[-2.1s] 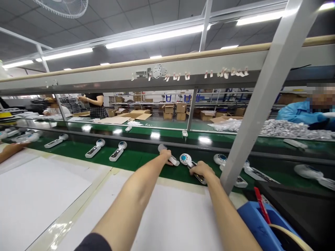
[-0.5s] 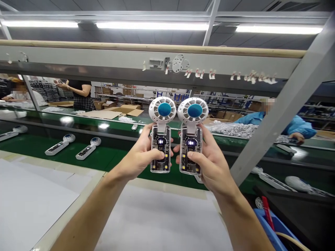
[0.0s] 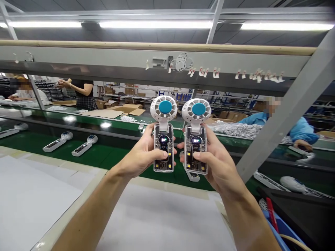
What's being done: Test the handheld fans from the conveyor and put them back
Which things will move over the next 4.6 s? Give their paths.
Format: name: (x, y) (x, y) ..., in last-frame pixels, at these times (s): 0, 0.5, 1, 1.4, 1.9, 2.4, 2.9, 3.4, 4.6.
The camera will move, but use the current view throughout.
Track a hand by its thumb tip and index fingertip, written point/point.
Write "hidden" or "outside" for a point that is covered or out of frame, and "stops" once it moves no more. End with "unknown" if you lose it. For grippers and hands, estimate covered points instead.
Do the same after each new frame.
white handheld fan with blue center: (163, 135) (163, 135) (154, 136) (69, 144) (156, 156) (138, 155) (125, 155) stops
white handheld fan with blue center: (196, 136) (194, 137) (206, 157) (196, 159) (189, 160) (185, 161) (177, 164) stops
white handheld fan with blue center: (192, 175) (192, 175) (192, 175) (192, 175) (192, 175) (192, 175) (143, 157) (160, 128) (152, 120)
white handheld fan with blue center: (184, 167) (184, 167) (184, 167) (184, 167) (184, 167) (184, 167) (160, 163) (192, 132) (190, 129)
left hand: (172, 154)/(165, 125) (172, 152)/(164, 127) (169, 141)/(158, 128) (104, 125)/(100, 133) (157, 146)/(152, 142) (140, 152)/(136, 148) (145, 159)/(141, 157) (155, 135)/(153, 129) (158, 136)/(145, 113)
right hand: (191, 150)/(194, 121) (191, 150)/(192, 122) (191, 145)/(190, 133) unknown

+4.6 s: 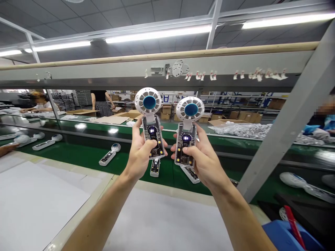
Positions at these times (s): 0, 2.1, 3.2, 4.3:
white handheld fan with blue center: (151, 124) hidden (147, 158) (138, 159)
white handheld fan with blue center: (187, 131) hidden (170, 157) (166, 163)
white handheld fan with blue center: (190, 173) (190, 173) (190, 173) (129, 143)
white handheld fan with blue center: hidden (177, 175) (177, 175) (200, 142)
left hand: (158, 139)/(146, 118) (151, 137)/(144, 139) (157, 154)/(152, 151) (132, 143)/(130, 142)

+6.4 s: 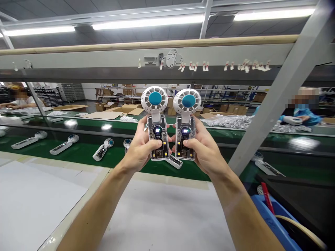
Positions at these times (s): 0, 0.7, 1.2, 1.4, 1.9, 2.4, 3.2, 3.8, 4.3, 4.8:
white handheld fan with blue center: (157, 124) (151, 122) (145, 128) (143, 130) (136, 137) (141, 140) (144, 193) (149, 199) stops
white handheld fan with blue center: (186, 124) (176, 122) (185, 139) (187, 142) (189, 147) (140, 157) stops
white handheld fan with blue center: (173, 161) (173, 161) (173, 161) (173, 161) hidden hidden (121, 151) (117, 124) (137, 119) (150, 121)
white handheld fan with blue center: hidden (173, 155) (173, 155) (173, 155) (173, 155) (173, 155) (173, 155) (132, 140) (174, 129) (183, 123)

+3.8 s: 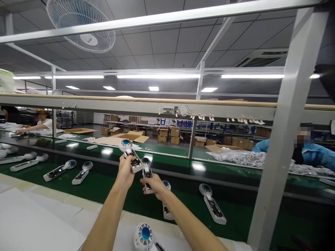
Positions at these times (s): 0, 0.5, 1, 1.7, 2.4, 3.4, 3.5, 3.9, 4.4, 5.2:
white handheld fan with blue center: (131, 155) (157, 156) (168, 159) (168, 160) (167, 161) (144, 165) (148, 166) (170, 179) (164, 189) (164, 189)
white handheld fan with blue center: (148, 176) (193, 170) (202, 165) (199, 167) (198, 168) (252, 180) (244, 177) (210, 182) (194, 201) (180, 204)
white handheld fan with blue center: (212, 204) (212, 204) (212, 204) (212, 204) (212, 204) (212, 204) (212, 204) (212, 204) (212, 204) (139, 163)
left hand: (135, 157)/(132, 152) (166, 166)/(157, 149) (180, 177)/(167, 152) (180, 181)/(168, 155) (179, 176)/(170, 158) (163, 166)/(158, 168) (167, 167)/(161, 167) (172, 159)/(175, 174) (161, 180)/(158, 179) (142, 159)/(141, 162)
right hand: (143, 177)/(144, 178) (190, 178)/(187, 161) (198, 181)/(197, 156) (195, 182)/(194, 153) (194, 179)/(191, 155) (223, 181)/(229, 177) (217, 178)/(222, 174) (206, 158)/(196, 168) (186, 192)/(190, 190) (172, 111)/(172, 117)

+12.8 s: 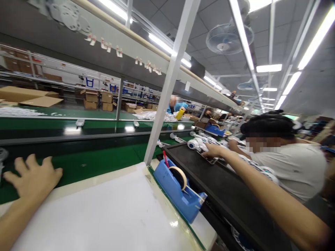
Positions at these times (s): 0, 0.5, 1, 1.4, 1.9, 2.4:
left hand: (61, 165)/(61, 164) (58, 168)/(52, 157) (64, 163)/(56, 153) (62, 165)/(62, 158) (71, 164)/(66, 161) (71, 164)/(65, 160)
right hand: (198, 140)/(201, 140) (110, 163)/(105, 153) (107, 148)/(103, 145) (109, 149)/(106, 148) stops

